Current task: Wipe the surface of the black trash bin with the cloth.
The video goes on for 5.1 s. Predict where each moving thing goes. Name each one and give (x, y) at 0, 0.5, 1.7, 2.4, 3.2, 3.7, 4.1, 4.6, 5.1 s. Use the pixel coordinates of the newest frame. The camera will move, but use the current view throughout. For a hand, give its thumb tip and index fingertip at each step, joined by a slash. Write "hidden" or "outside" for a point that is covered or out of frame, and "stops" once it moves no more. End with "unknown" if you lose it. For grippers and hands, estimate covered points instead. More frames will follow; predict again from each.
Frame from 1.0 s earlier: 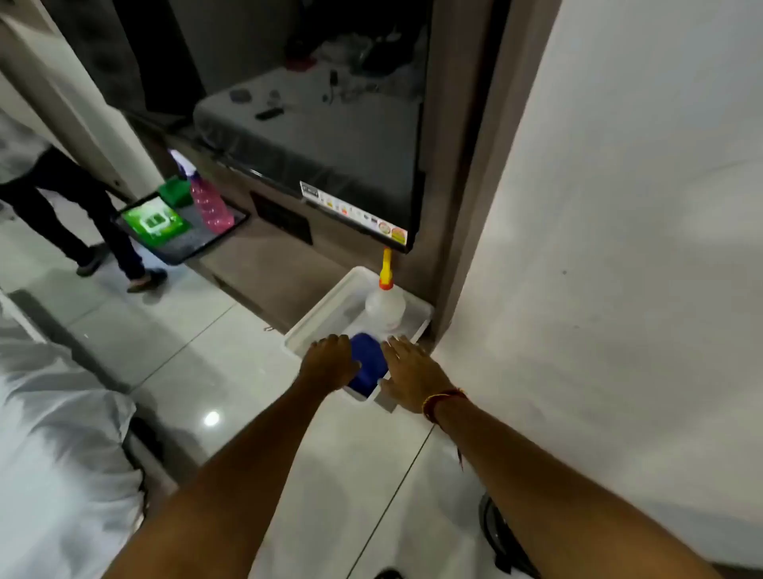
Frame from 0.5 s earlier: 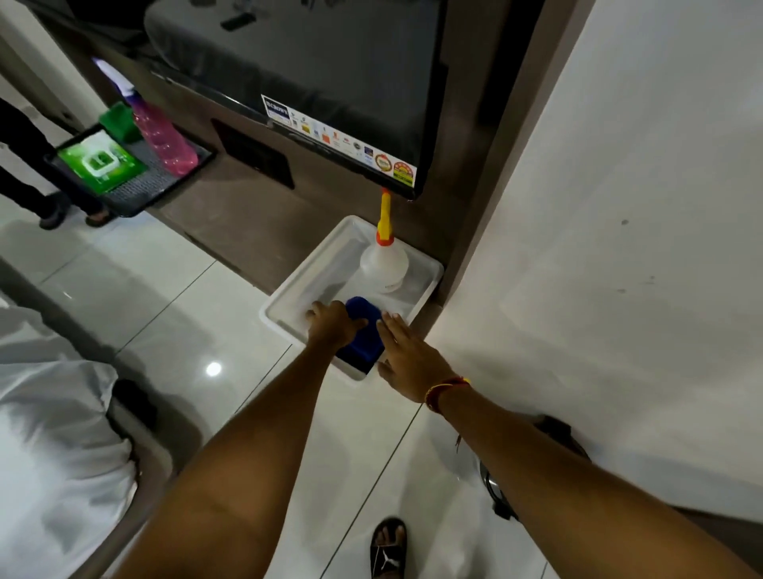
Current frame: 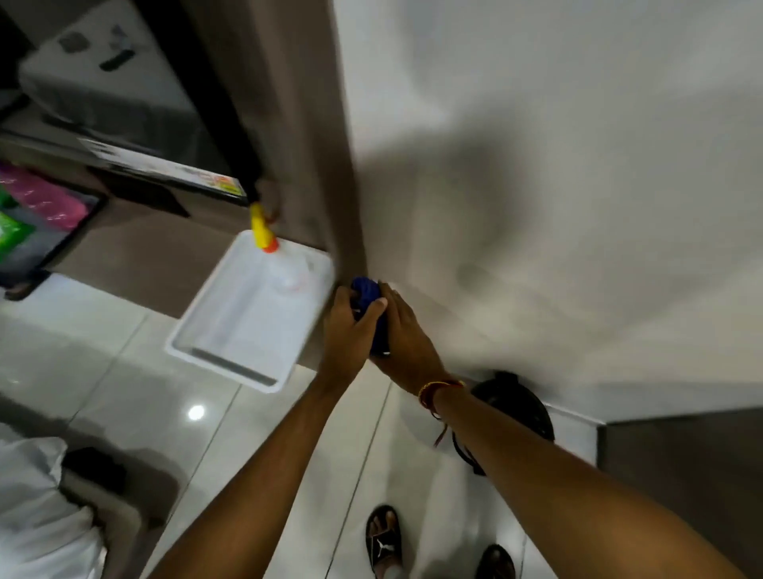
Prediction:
blue cloth: (370, 310) (554, 435) (530, 440) (543, 416) (542, 440) (511, 459) (508, 461) (508, 445) (497, 442)
left hand: (380, 297)/(368, 294) (478, 454)/(458, 407) (484, 460)/(466, 401) (483, 464)/(485, 402) stops
right hand: (355, 342)/(376, 286) (549, 442)/(553, 425) (530, 458)/(531, 430) (536, 427)/(546, 407) (527, 448)/(545, 431) (497, 469)/(517, 453) (494, 476)/(507, 453) (492, 457)/(506, 435) (491, 451)/(495, 428)

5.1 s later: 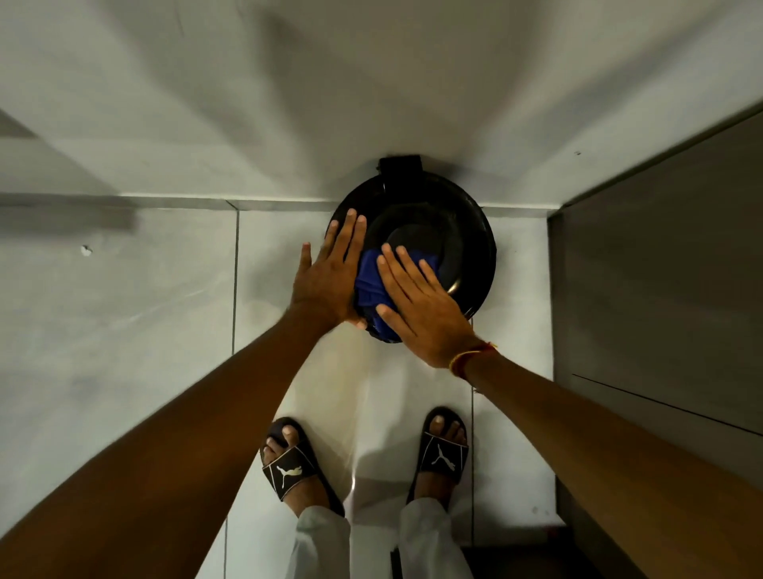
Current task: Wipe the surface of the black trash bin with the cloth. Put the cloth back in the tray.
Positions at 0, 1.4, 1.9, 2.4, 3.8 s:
blue cloth: (386, 286) (350, 284) (412, 246) (386, 254) hidden
left hand: (380, 321)/(356, 220) (381, 296)/(347, 253) (438, 251)/(422, 206) (394, 252)/(361, 217) unknown
right hand: (382, 304)/(383, 261) (437, 250)/(447, 209) stops

